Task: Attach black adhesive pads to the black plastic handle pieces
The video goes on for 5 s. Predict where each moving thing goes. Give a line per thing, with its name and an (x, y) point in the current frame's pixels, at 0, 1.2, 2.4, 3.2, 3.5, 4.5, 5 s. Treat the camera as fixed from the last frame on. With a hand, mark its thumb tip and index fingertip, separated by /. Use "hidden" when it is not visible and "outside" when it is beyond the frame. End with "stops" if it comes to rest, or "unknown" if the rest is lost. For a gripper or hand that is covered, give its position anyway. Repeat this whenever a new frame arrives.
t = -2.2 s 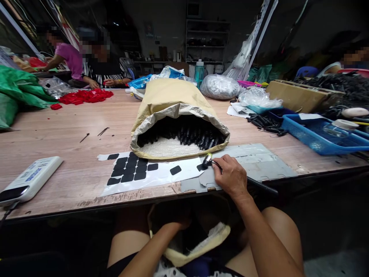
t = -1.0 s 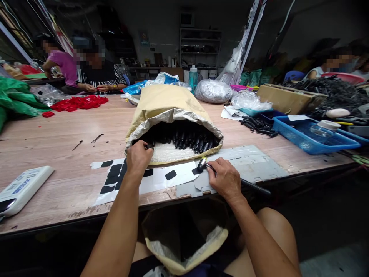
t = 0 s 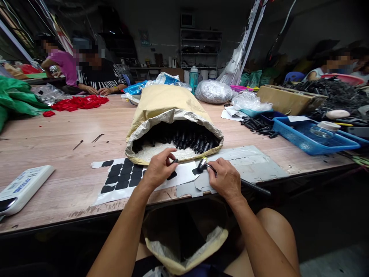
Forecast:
small hammer with black grip: (204, 165) (188, 164) (203, 167) stops
black plastic handle piece: (172, 161) (182, 173) (182, 175) hidden hidden hidden hidden
left hand: (175, 164)/(178, 152) (183, 177)/(182, 175) (182, 179)/(184, 174) unknown
right hand: (210, 168)/(209, 166) (194, 172)/(188, 164) (212, 168)/(207, 163) stops

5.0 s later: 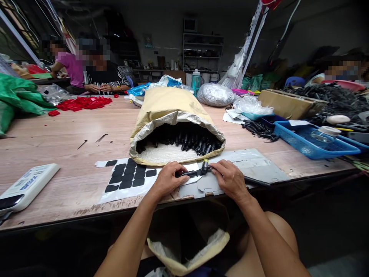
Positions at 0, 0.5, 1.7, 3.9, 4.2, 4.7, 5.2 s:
small hammer with black grip: (206, 168) (192, 167) (205, 167) stops
black plastic handle piece: hidden hidden hidden hidden hidden (159, 143) (184, 171)
right hand: (215, 170)/(210, 165) (201, 171)/(194, 166) (213, 169)/(209, 165) stops

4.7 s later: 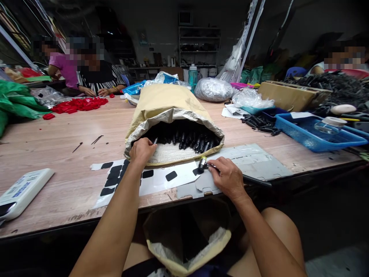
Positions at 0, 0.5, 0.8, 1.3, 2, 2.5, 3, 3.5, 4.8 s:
small hammer with black grip: (203, 165) (203, 165) (201, 160) (181, 169) (200, 163) (202, 166) stops
black plastic handle piece: (155, 142) (181, 170) (181, 172) (176, 172) (180, 173) (181, 173) (200, 241) hidden hidden
left hand: (158, 146)/(154, 147) (182, 174)/(181, 170) (182, 176)/(182, 171) (182, 176)/(182, 173) (180, 176)/(182, 173) (180, 175)/(182, 173) (194, 241)/(200, 235) unknown
right hand: (211, 167)/(208, 163) (211, 167)/(208, 163) (208, 166)/(203, 160) (191, 172)/(184, 166) (208, 165)/(203, 161) (211, 168)/(206, 164) stops

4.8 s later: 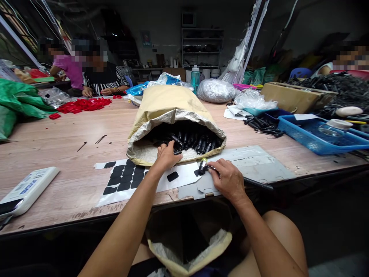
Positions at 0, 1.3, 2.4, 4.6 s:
small hammer with black grip: (204, 167) (204, 167) (183, 170) (206, 167)
black plastic handle piece: hidden (185, 164) (179, 174) hidden
left hand: (180, 155)/(174, 143) (191, 172)/(188, 166) (185, 180)/(183, 177) unknown
right hand: (212, 169)/(208, 165) (212, 169)/(209, 165) (194, 175)/(186, 169) (215, 169)/(211, 165)

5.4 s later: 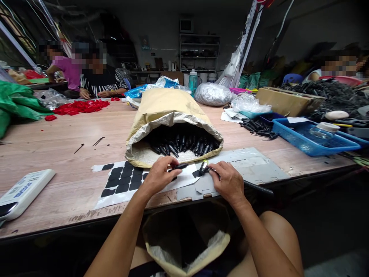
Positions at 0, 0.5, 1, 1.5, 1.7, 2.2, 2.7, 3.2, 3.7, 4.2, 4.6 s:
small hammer with black grip: (204, 168) (198, 161) (183, 171) (196, 165) (200, 166) (201, 169) stops
black plastic handle piece: (178, 167) (181, 176) (177, 175) (181, 175) (180, 176) (181, 176) (181, 174) (180, 176) hidden hidden hidden
left hand: (180, 170)/(179, 167) (183, 179)/(182, 175) (182, 179)/(182, 178) (183, 178)/(183, 176) (182, 178)/(183, 176) (182, 175)/(183, 177) (180, 170)/(178, 180) (180, 170)/(176, 181) (199, 227)/(196, 234) unknown
right hand: (213, 171)/(209, 166) (204, 169)/(199, 164) (193, 175)/(186, 169) (202, 171)/(197, 165) (209, 169)/(203, 165) stops

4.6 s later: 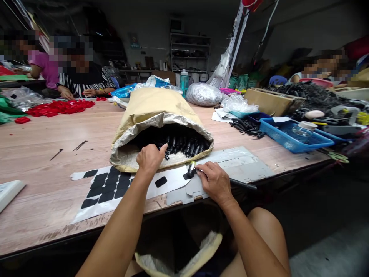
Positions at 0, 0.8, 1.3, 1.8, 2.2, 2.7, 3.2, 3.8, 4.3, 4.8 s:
small hammer with black grip: (191, 171) (192, 170) (192, 170) (176, 171) (172, 175) (182, 167) (195, 170) stops
black plastic handle piece: hidden (169, 158) (171, 178) (171, 179) (167, 177) (171, 178) (172, 178) (188, 212) hidden hidden
black plastic handle piece: hidden hidden (141, 154) (141, 154) (141, 154) (141, 154) (141, 154) (141, 154) (141, 154) (150, 159)
left hand: (167, 146)/(160, 154) (171, 162)/(169, 159) (175, 181)/(176, 175) (171, 184)/(174, 177) (170, 183)/(173, 180) (171, 182)/(174, 178) (172, 179)/(174, 178) (184, 213)/(188, 212) (185, 223)/(188, 218) (160, 162)/(162, 163)
right hand: (201, 172)/(197, 168) (200, 172)/(197, 168) (201, 170)/(196, 167) (185, 175)/(178, 171) (183, 178)/(176, 173) (190, 174)/(184, 169) (204, 171)/(200, 168) stops

